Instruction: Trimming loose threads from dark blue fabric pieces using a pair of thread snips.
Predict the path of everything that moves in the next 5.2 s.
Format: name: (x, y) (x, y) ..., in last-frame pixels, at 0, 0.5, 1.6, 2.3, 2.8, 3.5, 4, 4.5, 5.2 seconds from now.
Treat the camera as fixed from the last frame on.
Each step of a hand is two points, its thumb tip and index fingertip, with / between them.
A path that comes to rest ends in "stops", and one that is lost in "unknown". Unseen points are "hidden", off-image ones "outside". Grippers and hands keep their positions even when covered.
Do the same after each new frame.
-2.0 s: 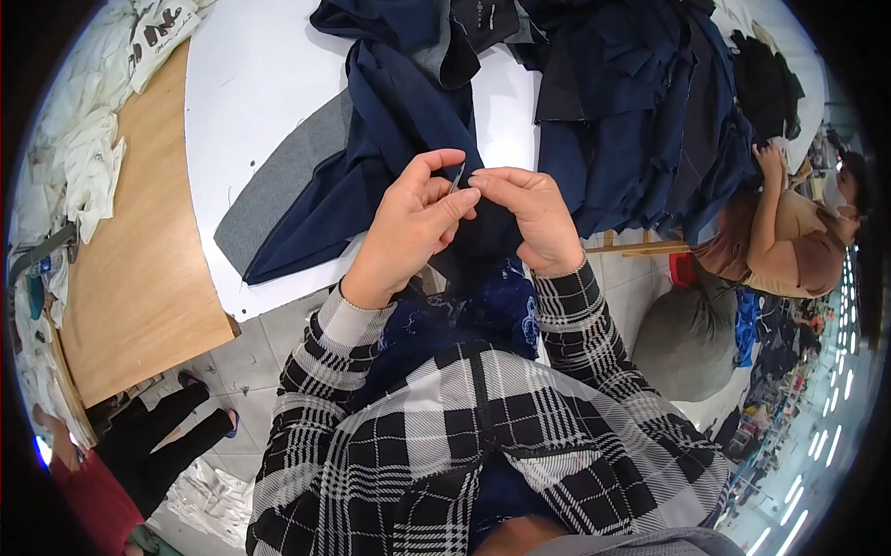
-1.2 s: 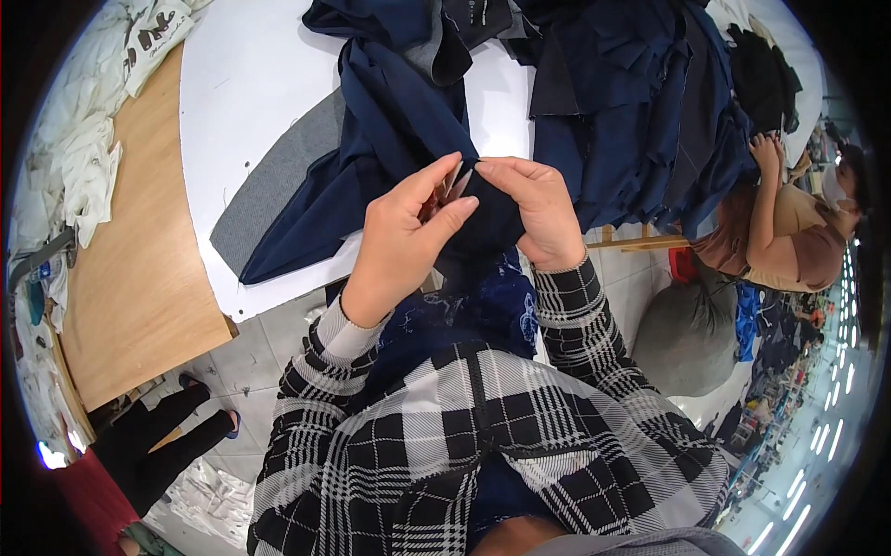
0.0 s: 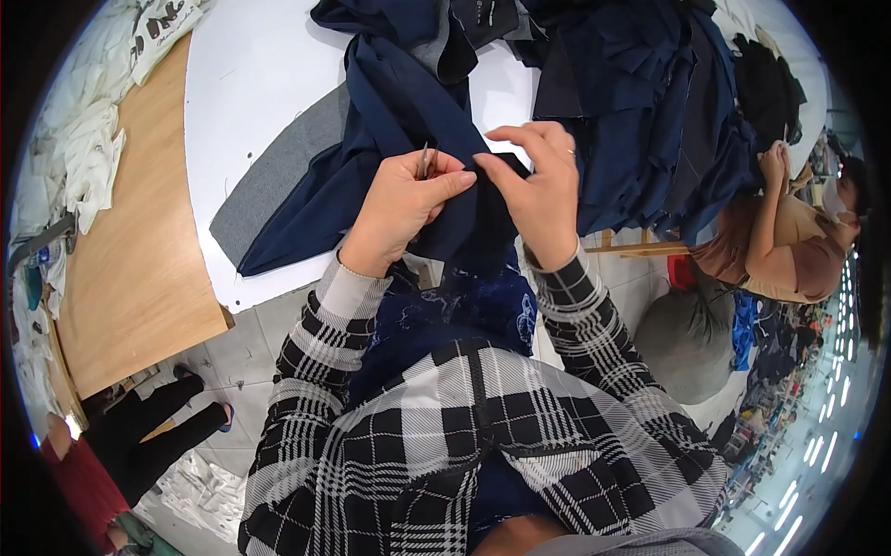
red-handled thread snips: (425, 165) (420, 173) (428, 179) (419, 175) (414, 175) (406, 167) (445, 200) (442, 199) (451, 194)
left hand: (472, 179)/(464, 179) (463, 175)/(461, 180) (461, 190)/(459, 188) (454, 187)/(452, 189) (450, 191)/(448, 193) (448, 184)/(438, 162) (467, 216)/(447, 187) (465, 211)/(451, 185) (469, 208)/(456, 189)
right hand: (499, 147)/(502, 133) (469, 182)/(467, 171) (482, 188)/(474, 189) (475, 192)/(473, 185) (473, 195)/(470, 194) (484, 181)/(469, 181) stops

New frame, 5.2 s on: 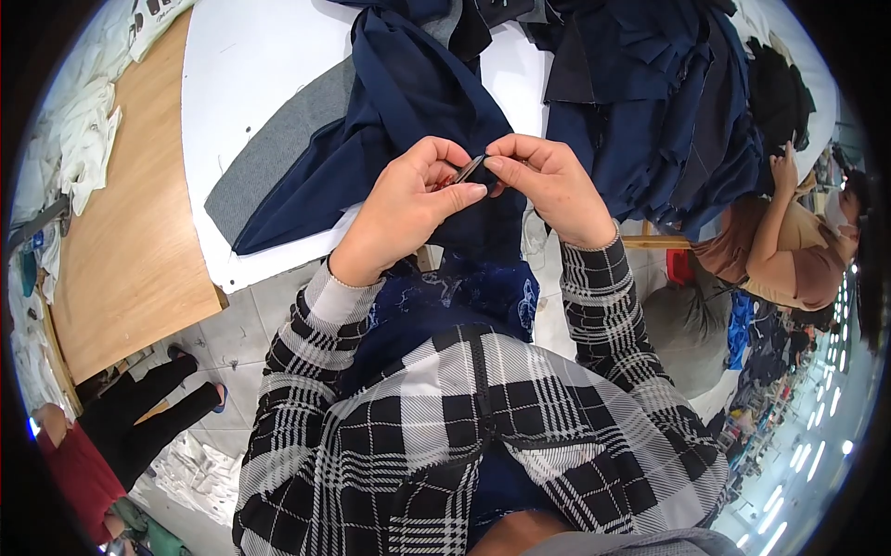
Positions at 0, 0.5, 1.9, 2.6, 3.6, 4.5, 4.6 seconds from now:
red-handled thread snips: (462, 174) (466, 173) (429, 158) (419, 154) (421, 152) (433, 154) (432, 153)
left hand: (481, 189)/(468, 169) (482, 188)/(471, 171) (471, 169)/(470, 171) (463, 155)/(463, 157) (467, 156)/(468, 157) (469, 143)/(476, 157) (466, 141)/(475, 156)

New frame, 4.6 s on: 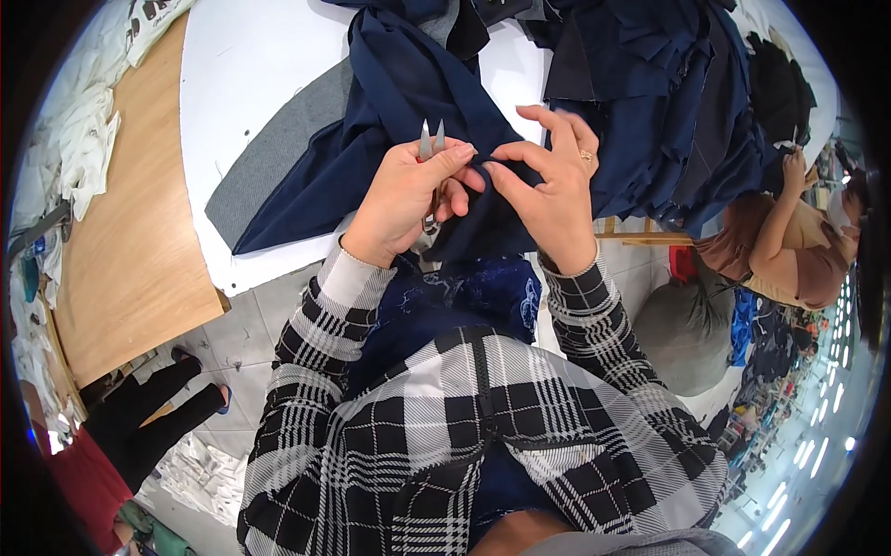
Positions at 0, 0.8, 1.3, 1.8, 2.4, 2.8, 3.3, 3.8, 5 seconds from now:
red-handled thread snips: (430, 156) (421, 139) (436, 166) (445, 166) (429, 153) (428, 159) (449, 153) (447, 153) (410, 152)
left hand: (464, 143)/(474, 157) (470, 138)/(464, 145) (458, 188)/(438, 157) (454, 187)/(439, 159) (471, 168)/(468, 159) (478, 170)/(475, 162) (497, 163)/(497, 155) (481, 157)/(482, 164) (455, 152)/(457, 155)
right hand: (508, 165)/(514, 152) (488, 181)/(469, 161) (491, 176)/(476, 135) (484, 189)/(466, 143) (490, 181)/(510, 94) (504, 161)/(519, 102) (516, 158)/(539, 103) (500, 173)/(524, 128) (494, 172)/(495, 118)

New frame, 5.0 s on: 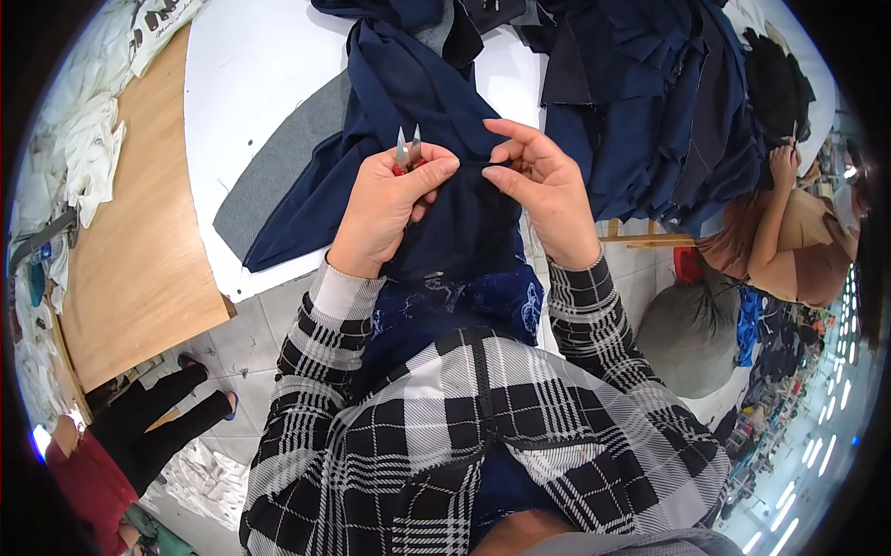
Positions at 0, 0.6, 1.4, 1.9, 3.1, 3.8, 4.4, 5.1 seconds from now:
red-handled thread snips: (406, 158) (421, 159) (461, 190) (469, 191) (439, 182) (432, 184) (430, 189) (428, 176)
left hand: (450, 157)/(453, 160) (460, 160)/(462, 164) (474, 167)/(478, 175) (483, 166)/(487, 175) (455, 149)/(462, 153) (464, 153)/(469, 164) (466, 162)/(467, 174) (472, 191)/(463, 181)
right hand: (489, 175)/(489, 123) (488, 177)/(488, 127) (505, 156)/(504, 120) (512, 154)/(507, 121) (506, 158)/(500, 127) (498, 171)/(494, 125) (498, 177)/(494, 125) (501, 172)/(502, 124)

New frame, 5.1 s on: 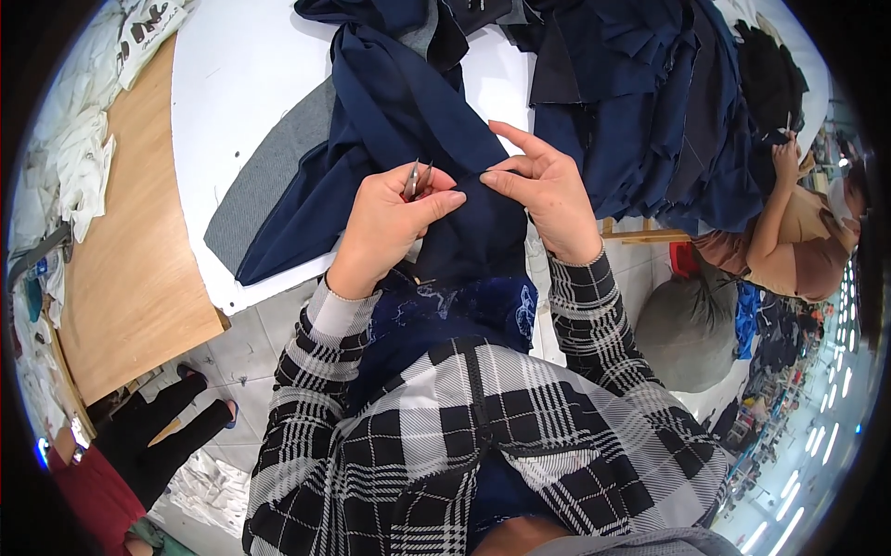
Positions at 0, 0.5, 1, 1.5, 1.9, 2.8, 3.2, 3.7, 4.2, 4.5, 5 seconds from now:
red-handled thread snips: (415, 185) (423, 192) (412, 186) (408, 195) (406, 183) (411, 180) (422, 183) (414, 183) (414, 179) (426, 190) (449, 192)
left hand: (460, 198)/(451, 188) (464, 196)/(460, 189) (445, 187)/(454, 177) (443, 185)/(454, 176) (451, 191)/(450, 186) (453, 193)/(452, 191) (459, 196)/(459, 192) (458, 193)/(455, 193) (458, 196)/(453, 194) (467, 207)/(463, 202) (456, 189)/(454, 176)
right hand: (489, 179)/(489, 129) (484, 173)/(489, 152) (487, 169)/(479, 149) (487, 171)/(480, 152) (488, 177)/(478, 151) (484, 191)/(475, 147) (486, 194)/(475, 147) (483, 194)/(476, 142) (487, 188)/(480, 139) (490, 176)/(488, 129) (479, 189)/(476, 130)

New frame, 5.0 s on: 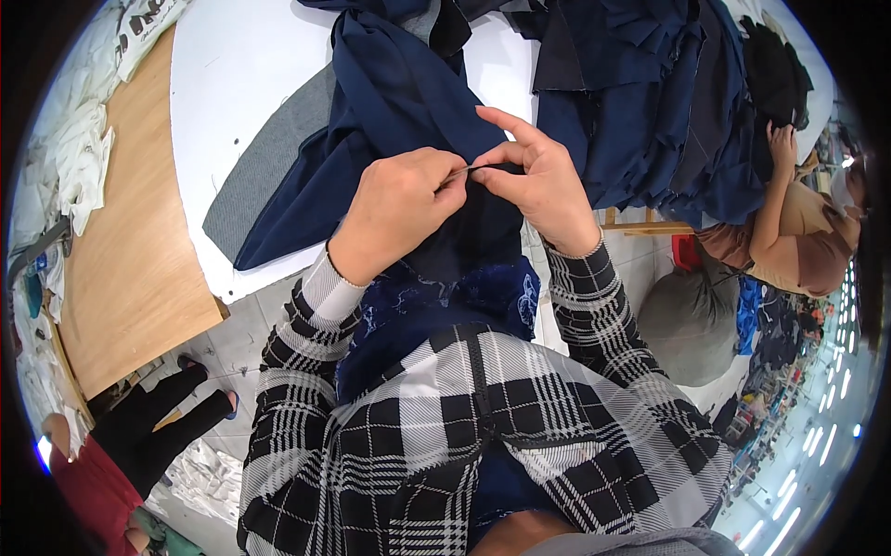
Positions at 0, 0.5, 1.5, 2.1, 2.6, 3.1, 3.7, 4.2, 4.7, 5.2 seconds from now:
red-handled thread snips: (451, 177) (425, 156) (410, 177) (420, 171) (378, 145) (338, 70) outside hidden hidden hidden
navy garment with grey lining: (377, 125) (378, 125) (376, 122) (377, 119) (375, 104) (314, 111) outside (150, 263) (192, 104) outside
navy garment with dark facing: (640, 96) (640, 96) (640, 96) (640, 96) (640, 96) (640, 96) (640, 96) (640, 96) (640, 96) (667, 62)
left hand: (459, 174)/(457, 161) (456, 172)/(458, 178) (464, 182)/(444, 156) (446, 168)/(443, 159) (416, 140)/(412, 133) (52, 191)/(50, 190) outside unknown
right hand: (482, 174)/(479, 115) (482, 179)/(468, 120) (493, 158)/(506, 107) (490, 154)/(520, 87) (466, 169)/(473, 104) (461, 75)/(485, 22) outside (486, 17)/outside (695, 57)/(725, 55) (621, 16)/(623, 0)

